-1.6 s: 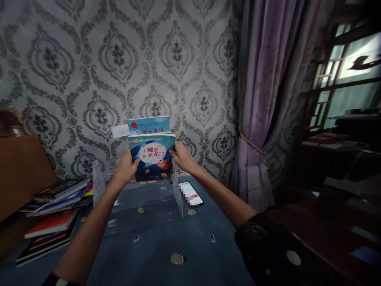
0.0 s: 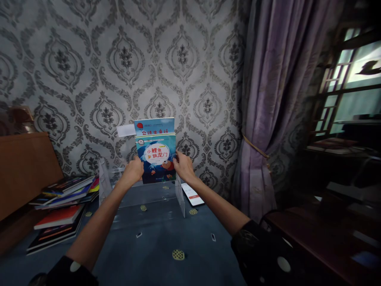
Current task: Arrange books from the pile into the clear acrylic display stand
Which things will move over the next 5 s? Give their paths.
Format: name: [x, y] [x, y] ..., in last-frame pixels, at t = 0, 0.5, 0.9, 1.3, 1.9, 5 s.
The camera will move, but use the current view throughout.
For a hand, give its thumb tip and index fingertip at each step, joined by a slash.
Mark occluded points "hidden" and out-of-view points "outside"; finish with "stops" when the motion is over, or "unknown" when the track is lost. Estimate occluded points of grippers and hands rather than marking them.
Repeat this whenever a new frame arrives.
left hand: [141, 163]/[138, 162] [141, 163]/[138, 162] [140, 163]/[138, 162] [140, 163]/[139, 162] [136, 159]/[135, 147] [133, 159]/[132, 147]
right hand: [174, 159]/[171, 154] [172, 168]/[172, 159] [172, 169]/[171, 158] [172, 169]/[172, 159] [173, 169]/[172, 162] [175, 156]/[177, 142]

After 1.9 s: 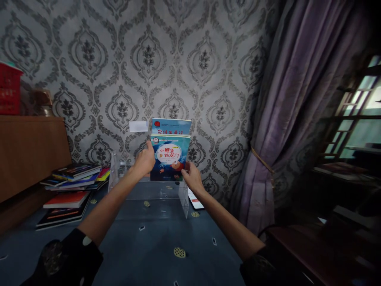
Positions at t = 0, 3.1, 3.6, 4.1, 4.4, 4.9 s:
left hand: [149, 155]/[149, 143] [145, 154]/[146, 143] [135, 186]/[141, 183] [130, 193]/[137, 187] [105, 188]/[114, 182] [77, 173]/[78, 171]
right hand: [183, 170]/[182, 163] [187, 157]/[189, 144] [178, 204]/[176, 200] [165, 228]/[163, 230] stops

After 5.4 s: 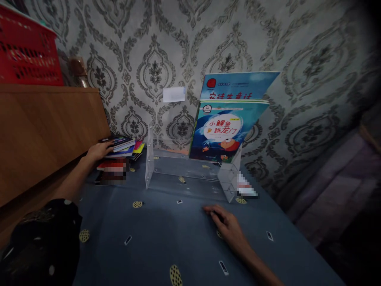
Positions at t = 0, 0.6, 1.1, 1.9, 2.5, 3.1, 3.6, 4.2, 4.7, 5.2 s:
dark military sports book: [115, 142] [114, 142] [112, 141] [112, 141] [111, 145] [115, 211] [117, 210] [127, 239] [180, 245] [218, 249]
left hand: [114, 147]/[114, 144] [110, 149]/[112, 142] [106, 145]/[109, 145] [104, 148]/[105, 146] [108, 151]/[111, 146] [105, 227]/[118, 204] [125, 189]/[126, 181] [132, 208]/[135, 197] [172, 211]/[173, 199] [187, 205]/[190, 200]
right hand: [209, 211]/[203, 210] [210, 211]/[202, 211] [208, 210]/[202, 211] [208, 211]/[202, 211] [208, 212]/[201, 211] [208, 213]/[200, 212] [209, 214]/[200, 213] [207, 214]/[199, 211] [211, 214]/[203, 208] [219, 223]/[211, 214]

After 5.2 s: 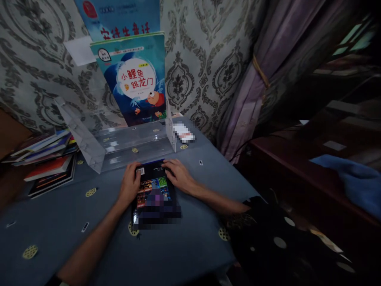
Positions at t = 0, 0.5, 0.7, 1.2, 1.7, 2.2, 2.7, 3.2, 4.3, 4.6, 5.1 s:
left hand: [138, 171]/[142, 165] [138, 172]/[147, 168] [144, 170]/[153, 166] [157, 166]/[168, 161] [155, 166]/[166, 161] [156, 166]/[167, 162] [158, 167]/[167, 164] [160, 171]/[171, 169] [162, 187]/[174, 184] [163, 193]/[175, 191] [161, 212]/[179, 210]

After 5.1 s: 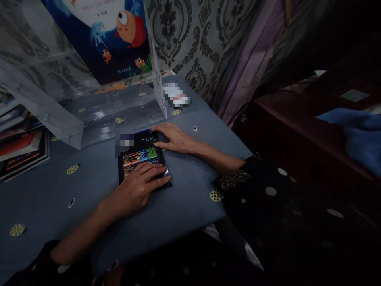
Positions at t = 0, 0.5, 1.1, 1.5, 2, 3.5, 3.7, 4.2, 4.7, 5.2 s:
dark military sports book: [143, 160] [142, 164] [140, 162] [144, 161] [137, 164] [147, 183] [148, 189] [145, 193] [145, 194] [142, 207]
left hand: [152, 182]/[171, 178] [156, 200]/[172, 186] [128, 218]/[146, 198] [117, 217]/[133, 198] [117, 216]/[132, 205] [118, 194]/[128, 180] [117, 177]/[127, 166] [119, 175]/[128, 163] [118, 175]/[127, 163] [121, 179]/[130, 170]
right hand: [154, 144]/[149, 132] [153, 145]/[149, 133] [154, 144]/[150, 134] [155, 144]/[151, 134] [119, 219]/[106, 199] [141, 164]/[131, 153] [141, 172]/[131, 158] [163, 213]/[145, 181] [182, 243]/[152, 204] [174, 262]/[154, 233]

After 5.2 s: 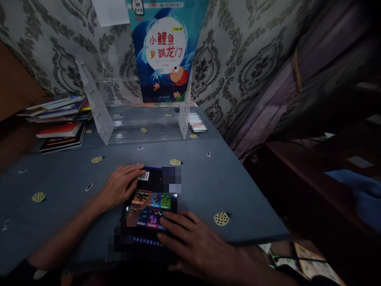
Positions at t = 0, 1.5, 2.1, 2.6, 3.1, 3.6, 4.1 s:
dark military sports book: [150, 208] [156, 161] [157, 176] [157, 177] stops
left hand: [138, 177]/[146, 172] [128, 131]/[141, 137] [137, 156]/[142, 153] [140, 157]/[145, 153] [147, 156]/[152, 152] [159, 156]/[164, 152] [169, 155]/[175, 150]
right hand: [170, 272]/[156, 237] [177, 129]/[185, 147] [174, 152]/[172, 147] [175, 154]/[170, 154] [174, 154]/[170, 154] [176, 153]/[169, 150] [178, 153]/[171, 149]

